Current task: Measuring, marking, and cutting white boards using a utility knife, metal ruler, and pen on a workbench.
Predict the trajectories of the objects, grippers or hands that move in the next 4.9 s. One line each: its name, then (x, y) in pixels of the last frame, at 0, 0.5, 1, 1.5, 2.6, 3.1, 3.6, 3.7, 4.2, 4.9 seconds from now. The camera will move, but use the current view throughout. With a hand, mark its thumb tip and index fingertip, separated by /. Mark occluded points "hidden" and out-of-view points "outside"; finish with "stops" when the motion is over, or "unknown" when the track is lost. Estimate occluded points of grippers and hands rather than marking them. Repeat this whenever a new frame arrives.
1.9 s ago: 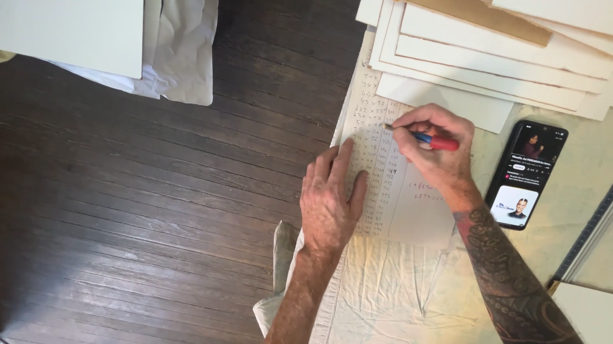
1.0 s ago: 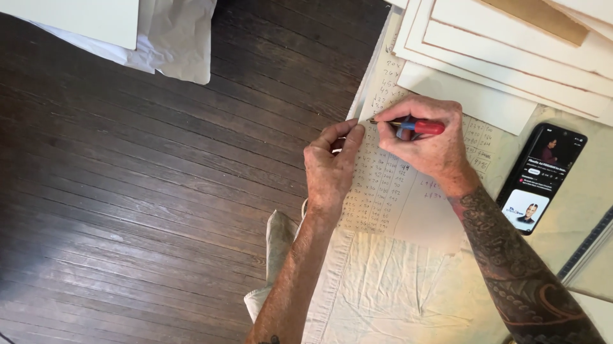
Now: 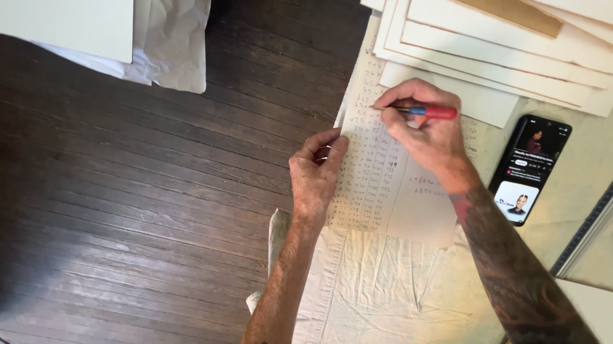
red and blue pen: (418, 111) (421, 233) (418, 229) (408, 217) (434, 242) stops
yellow and black utility knife: hidden hidden hidden hidden outside outside outside outside (586, 322) (588, 303)
left hand: (347, 139)/(343, 132) (347, 133)/(341, 130) (348, 156)/(335, 145) (346, 155)/(331, 145) outside outside/(602, 290) outside outside outside outside
right hand: (384, 116)/(382, 110) (398, 215)/(391, 210) (399, 220)/(390, 212) (388, 217)/(384, 226) outside outside outside outside (596, 325)/(591, 318) (586, 301)/(585, 291)

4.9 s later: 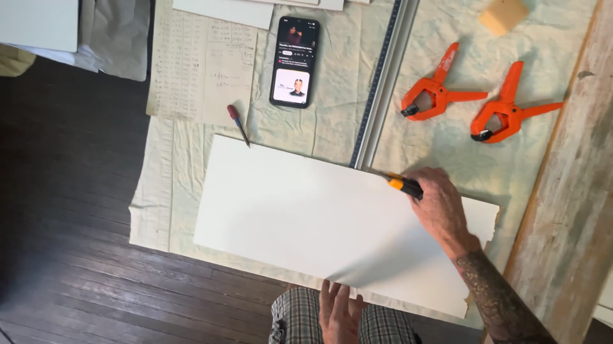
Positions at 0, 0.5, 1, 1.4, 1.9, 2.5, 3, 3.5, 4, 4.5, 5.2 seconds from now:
yellow and black utility knife: (406, 186) (456, 157) (467, 153) stops
long white board with a rough end: (343, 225) (332, 222) (332, 222) (332, 222) (332, 222) (332, 222) (332, 222) (332, 222) (321, 222) (294, 218) (296, 216)
long metal ruler: (398, 33) (398, 33) (400, 10) outside (360, 65) (376, 214) (364, 186) (378, 192) (368, 192) (368, 192) (350, 193)
left hand: (342, 287)/(325, 280) (361, 222)/(347, 205) (366, 157)/(348, 130) (358, 147)/(345, 132) (266, 192)/(232, 190) (259, 192)/(243, 161) (254, 175)/(241, 154) (242, 185)/(201, 169) (222, 184)/(186, 168) (205, 179)/(165, 161) (224, 177)/(180, 153)
right hand: (406, 186)/(403, 176) (448, 171)/(455, 150) (447, 183)/(457, 169) (418, 261)/(420, 250) (484, 240)/(517, 199) (422, 245)/(425, 219) (425, 215)/(427, 188) (441, 220)/(462, 186) (438, 245)/(471, 233) (427, 246)/(447, 226) (436, 220)/(450, 199)

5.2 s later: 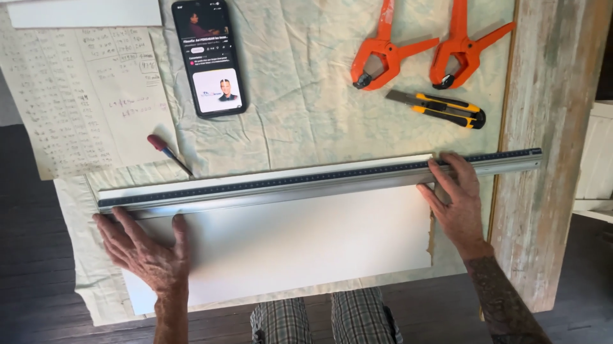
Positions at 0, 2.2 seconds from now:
long metal ruler: (326, 183) (305, 178)

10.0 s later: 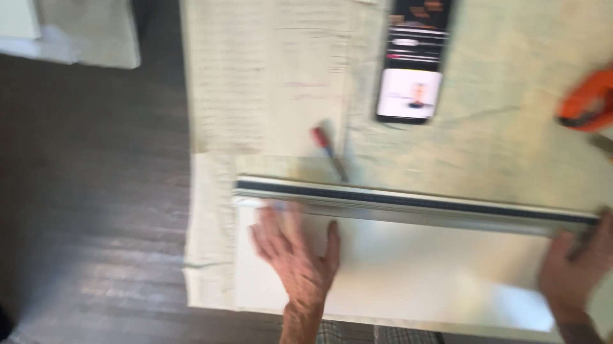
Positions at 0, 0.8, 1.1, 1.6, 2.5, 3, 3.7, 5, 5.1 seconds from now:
red and blue pen: (329, 152) (329, 152) (329, 152) (340, 174) (546, 214) (543, 216) (543, 216) outside outside
long metal ruler: (465, 212) (591, 248) (591, 248) (591, 248) (591, 248) (591, 248) (591, 248) (453, 207) (452, 210)
left hand: (335, 224)/(289, 205) (496, 272)/(493, 234) (470, 261)/(472, 232) (467, 265)/(472, 230) (484, 267)/(492, 229) (481, 266)/(491, 230) (483, 267)/(492, 230) (385, 233)/(391, 212) (368, 237)/(370, 216)
right hand: (567, 234)/(609, 216) (563, 240)/outside (411, 200)/(424, 181) (343, 187)/(352, 188) (498, 206)/(503, 200) (495, 207)/(503, 205) (498, 206)/(505, 206) (601, 256)/outside (610, 258)/outside

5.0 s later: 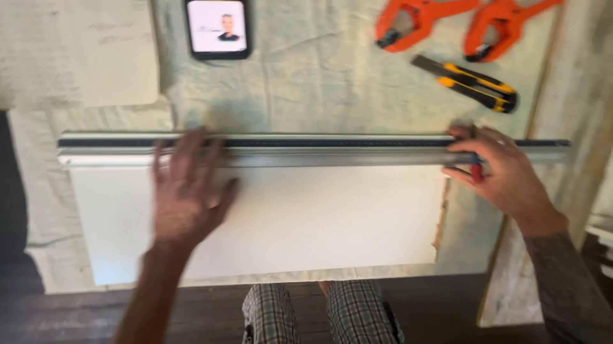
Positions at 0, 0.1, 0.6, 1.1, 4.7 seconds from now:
red and blue pen: (475, 160) (488, 164) (455, 221) (444, 225) (447, 229)
long white board with a rough end: (261, 204) (261, 204) (282, 212) (265, 214) (233, 199)
long metal ruler: (321, 151) (319, 153) (353, 153) (353, 153) (326, 207)
left hand: (238, 176)/(217, 145) (221, 182)/(200, 152) (137, 229)/(92, 221) (110, 226)/(62, 218) (173, 225)/(120, 208)
right hand: (448, 173)/(454, 151) (454, 173)/(463, 153) (433, 213)/(446, 207) (422, 214)/(432, 214) (434, 227)/(439, 219)

